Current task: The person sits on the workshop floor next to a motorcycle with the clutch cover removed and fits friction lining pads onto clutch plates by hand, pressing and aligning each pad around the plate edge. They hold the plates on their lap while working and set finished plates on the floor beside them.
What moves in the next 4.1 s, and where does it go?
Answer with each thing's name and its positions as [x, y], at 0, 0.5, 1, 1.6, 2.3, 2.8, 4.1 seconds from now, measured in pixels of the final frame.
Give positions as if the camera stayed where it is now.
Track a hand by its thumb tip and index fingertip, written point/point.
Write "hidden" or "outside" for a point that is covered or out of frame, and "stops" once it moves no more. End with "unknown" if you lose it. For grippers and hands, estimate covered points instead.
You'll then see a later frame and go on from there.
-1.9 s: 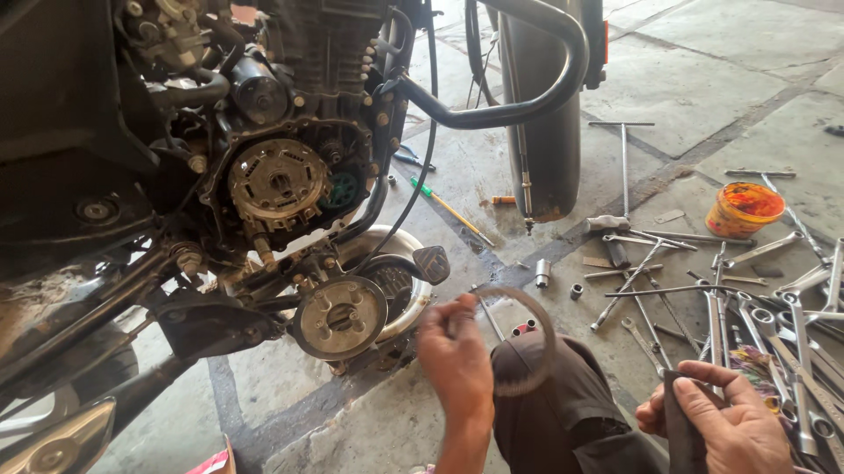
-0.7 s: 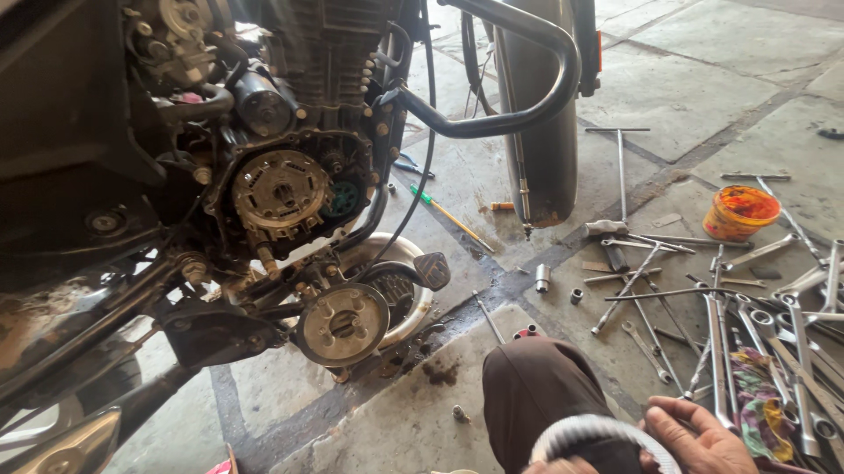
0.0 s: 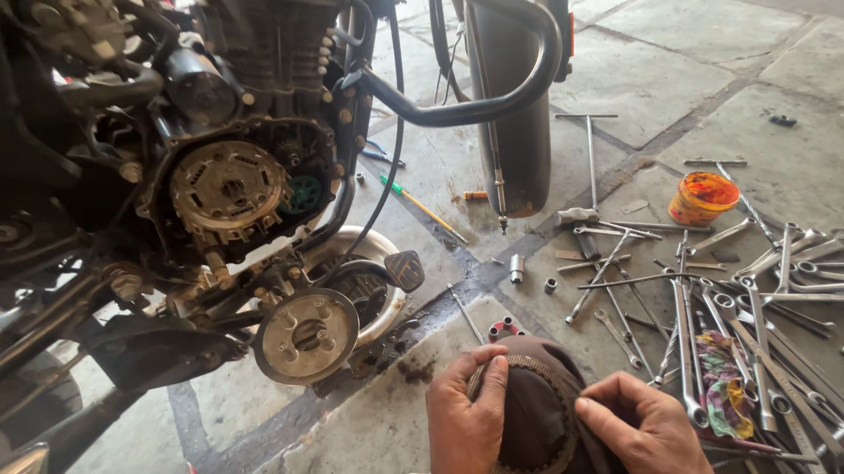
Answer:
toothed metal clutch plate ring: [522, 415] [528, 416] [530, 417] [539, 415] [519, 391] [519, 384] [555, 397]
dark folded sandpaper strip: [593, 419] [580, 419] [568, 405] [579, 411] [571, 368] [651, 388] [574, 366]
left hand: [499, 357]/[501, 350] [501, 359]/[504, 353] [502, 361]/[504, 353] [509, 363]/[509, 354] [499, 340]/[498, 342] [508, 330]/[509, 330] [543, 355]/[548, 349]
right hand: [574, 394]/[581, 390] [569, 387]/[578, 390] [570, 389]/[581, 396] [572, 385]/[583, 394] [615, 337]/[598, 339] [637, 344]/[621, 333] [584, 369]/[599, 376]

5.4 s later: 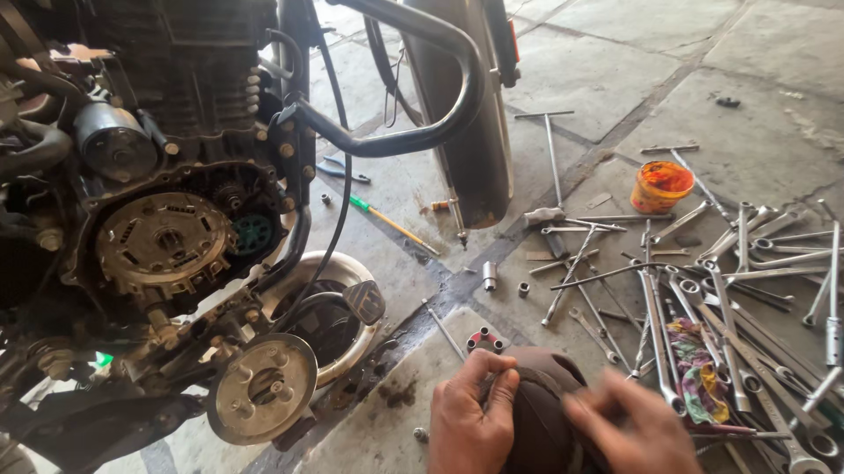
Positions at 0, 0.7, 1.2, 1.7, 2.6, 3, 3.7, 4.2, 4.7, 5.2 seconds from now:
dark folded sandpaper strip: [585, 424] [553, 374] [591, 441] [578, 433] [545, 384] [549, 385] [554, 388] [553, 393] [589, 437] [566, 403]
left hand: [513, 370]/[509, 367] [517, 367]/[513, 362] [513, 373]/[510, 366] [513, 376]/[492, 348] [499, 382]/[503, 366] stops
right hand: [566, 390]/[580, 398] [555, 382]/[569, 391] [558, 399]/[574, 400] [564, 408]/[580, 418] [549, 381]/[569, 391] [558, 385]/[578, 393] [552, 382]/[570, 392] [551, 392]/[574, 398] [554, 403]/[579, 409] [556, 387]/[578, 396]

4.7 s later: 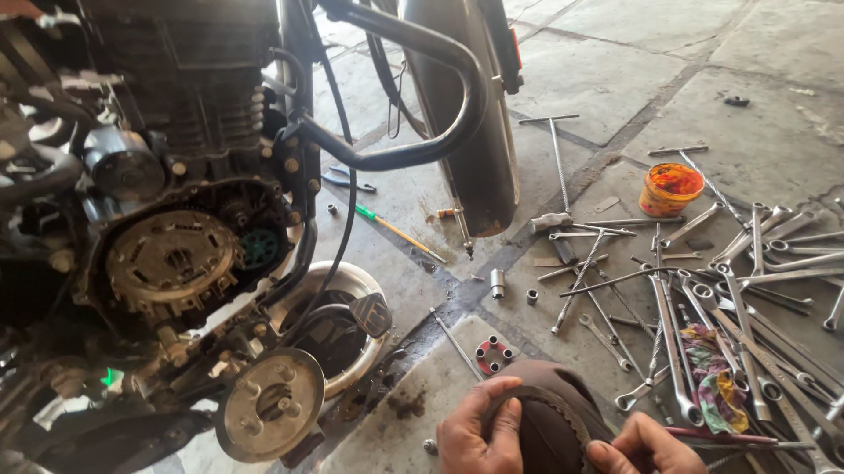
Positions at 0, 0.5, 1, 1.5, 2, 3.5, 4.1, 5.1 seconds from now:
toothed metal clutch plate ring: [534, 435] [545, 442] [544, 439] [540, 435] [539, 442] [504, 414] [521, 420] [532, 433]
dark folded sandpaper strip: [604, 449] [579, 414] [560, 397] [593, 437] [592, 441] [627, 411] [606, 400] [588, 430]
left hand: [511, 398]/[512, 380] [514, 398]/[515, 378] [514, 399]/[519, 379] [515, 400]/[517, 382] [513, 402]/[514, 383] [490, 365]/[490, 359] [520, 372]/[523, 352] [509, 384]/[512, 374]
right hand: [567, 414]/[593, 420] [568, 397]/[591, 407] [568, 405]/[589, 411] [568, 406]/[593, 412] [568, 405]/[591, 412] [625, 373]/[623, 381] [596, 375]/[601, 384] [566, 401]/[592, 412]

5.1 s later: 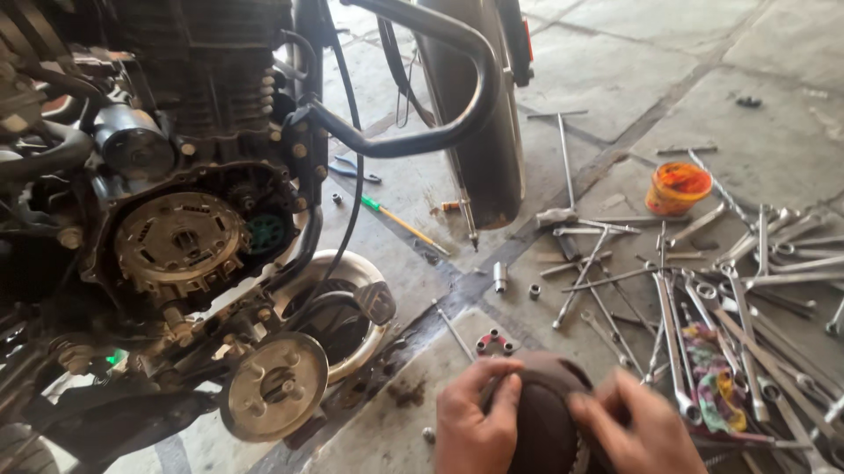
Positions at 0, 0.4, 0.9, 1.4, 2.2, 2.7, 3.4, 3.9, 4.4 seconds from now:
dark folded sandpaper strip: [588, 424] [586, 416] [556, 386] [576, 413] [594, 429] [594, 434] [606, 446] [587, 421] [550, 378]
right hand: [567, 395]/[592, 406] [567, 385]/[587, 393] [563, 382]/[583, 390] [567, 398]/[590, 405] [575, 396]/[601, 406] [575, 408]/[599, 419] [576, 398]/[602, 412] [573, 395]/[594, 409] [548, 352]/[563, 364]

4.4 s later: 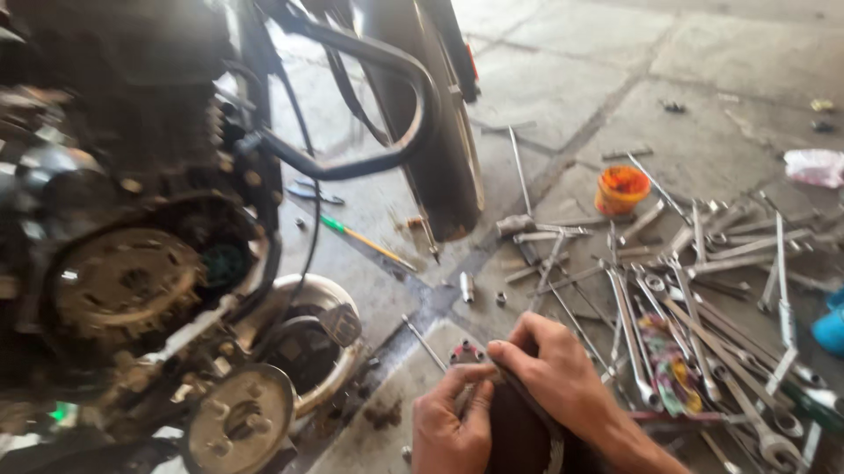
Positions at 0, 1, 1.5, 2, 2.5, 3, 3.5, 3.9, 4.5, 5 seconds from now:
dark folded sandpaper strip: [517, 382] [594, 417] [598, 404] [574, 417] [567, 425] [539, 399] [539, 405] [550, 418] [564, 422] [531, 386]
left hand: [486, 377]/[489, 366] [458, 412]/[460, 395] [475, 389]/[477, 371] [491, 371]/[485, 361] [484, 376]/[481, 373] stops
right hand: [513, 357]/[528, 367] [584, 414]/[596, 402] [584, 406]/[587, 392] [558, 404]/[568, 401] [551, 402]/[564, 402] [541, 391]/[553, 389] [540, 388]/[554, 389] [544, 394]/[556, 395] [544, 397]/[560, 403] [536, 382]/[547, 384]

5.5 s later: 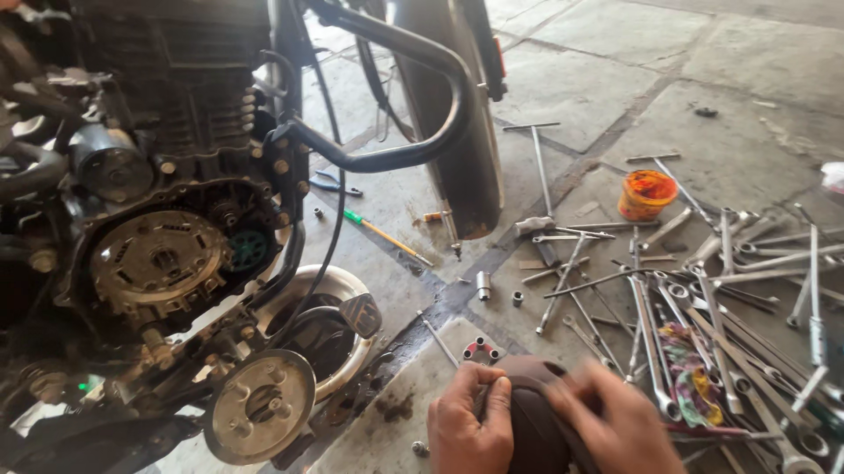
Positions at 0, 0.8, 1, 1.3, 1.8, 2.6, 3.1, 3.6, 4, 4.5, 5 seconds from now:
dark folded sandpaper strip: [567, 416] [576, 429] [572, 422] [593, 451] [547, 392] [660, 437] [704, 449] [692, 469] outside [630, 467] outside
left hand: [502, 376]/[498, 378] [504, 379]/[499, 381] [506, 381]/[500, 381] [504, 383]/[500, 383] [502, 378]/[498, 377] [434, 400]/[449, 399] [544, 420]/[551, 416] [568, 434]/[570, 422] [579, 440]/[576, 423] [582, 460]/[576, 429] outside/[588, 467]
right hand: [560, 392]/[571, 394] [559, 400]/[571, 403] [563, 398]/[578, 408] [565, 405]/[579, 409] [547, 380]/[559, 386] [652, 394]/[640, 395] [697, 405]/[662, 386] [732, 438]/[708, 422] [715, 468]/[682, 449] outside/[634, 443] outside/[615, 468]

